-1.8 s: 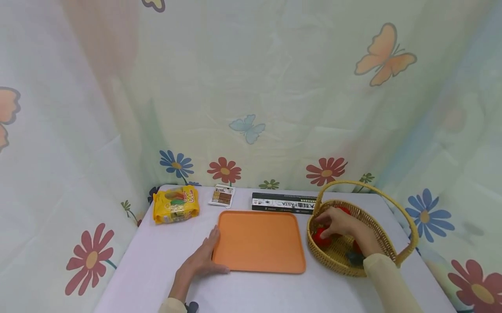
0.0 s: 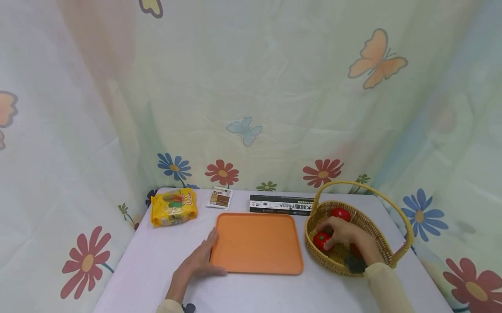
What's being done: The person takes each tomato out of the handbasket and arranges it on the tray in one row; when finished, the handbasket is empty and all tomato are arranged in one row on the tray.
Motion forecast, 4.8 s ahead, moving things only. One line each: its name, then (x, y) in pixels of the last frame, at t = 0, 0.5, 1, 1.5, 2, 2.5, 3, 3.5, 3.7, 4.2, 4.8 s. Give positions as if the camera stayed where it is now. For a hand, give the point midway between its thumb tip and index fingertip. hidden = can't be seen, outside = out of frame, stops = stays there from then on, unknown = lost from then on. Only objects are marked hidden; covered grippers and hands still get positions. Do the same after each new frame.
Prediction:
red tomato: (322, 242) (322, 232) (314, 231) (287, 241) (261, 243) (238, 240) (232, 237) stops
right hand: (331, 239) (330, 230) (324, 228) (297, 238) (270, 242) (247, 237) (242, 233) (239, 233) (239, 233) (239, 233) (264, 220)

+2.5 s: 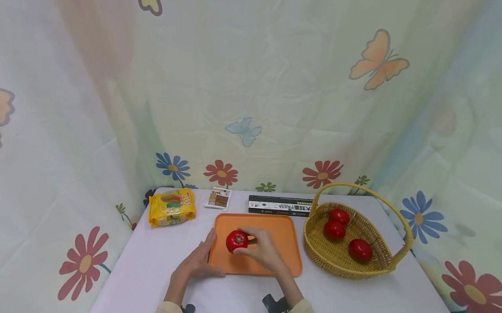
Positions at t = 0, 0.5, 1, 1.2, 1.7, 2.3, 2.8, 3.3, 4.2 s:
red tomato: (237, 242) (231, 238) stops
right hand: (246, 239) (240, 234) (238, 234) (238, 234) (237, 234) (263, 221) (328, 200) (354, 196) (349, 210)

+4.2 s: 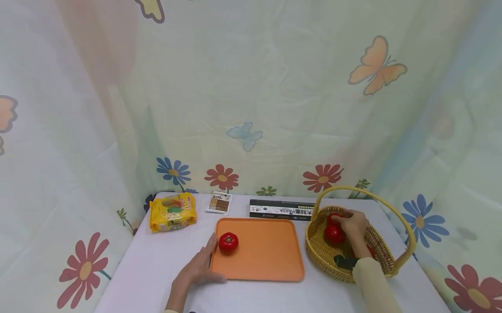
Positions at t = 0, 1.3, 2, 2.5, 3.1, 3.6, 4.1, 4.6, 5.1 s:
red tomato: (336, 219) (334, 226) (337, 221) (342, 221) (333, 222) (315, 216) (296, 214) (279, 217) (265, 224)
right hand: (350, 214) (344, 224) (346, 220) (350, 220) (340, 221) (323, 215) (305, 213) (287, 216) (273, 223)

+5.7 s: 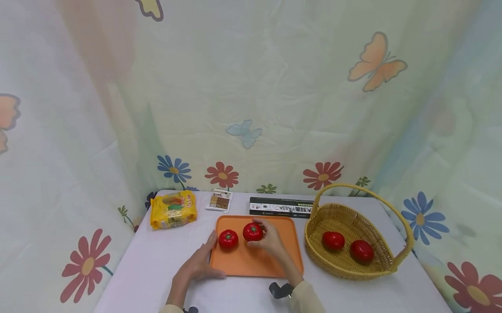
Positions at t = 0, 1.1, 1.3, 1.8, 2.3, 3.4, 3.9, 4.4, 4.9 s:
right hand: (260, 231) (257, 237) (257, 237) (257, 237) (257, 237) (310, 227) (334, 225) (339, 224) (341, 227)

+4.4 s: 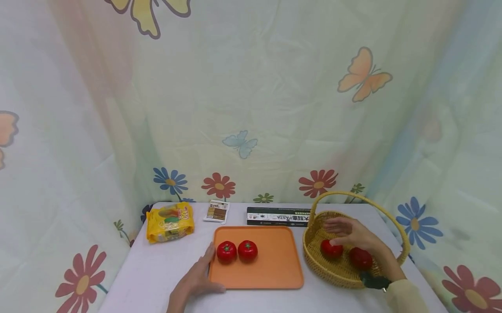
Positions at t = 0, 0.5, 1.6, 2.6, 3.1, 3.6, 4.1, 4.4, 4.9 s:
red tomato: (332, 249) (332, 249) (331, 251) (331, 244) (331, 239) (310, 236) (287, 239) (277, 242) (272, 243)
right hand: (336, 231) (338, 235) (339, 248) (339, 242) (338, 238) (317, 235) (295, 237) (285, 239) (280, 240)

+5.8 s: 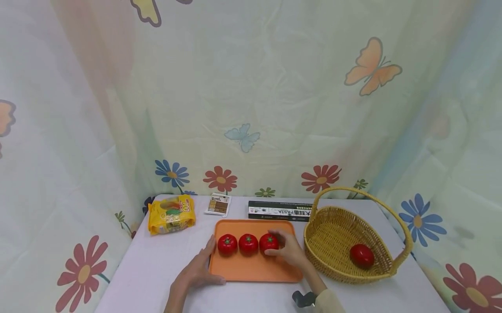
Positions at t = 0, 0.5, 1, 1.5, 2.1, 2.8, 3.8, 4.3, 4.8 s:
red tomato: (362, 256) (362, 256) (362, 256) (362, 256) (362, 256) (362, 256) (362, 256) (357, 253) (352, 251)
right hand: (277, 241) (276, 243) (277, 242) (280, 238) (303, 237) (334, 229) (353, 238) unknown

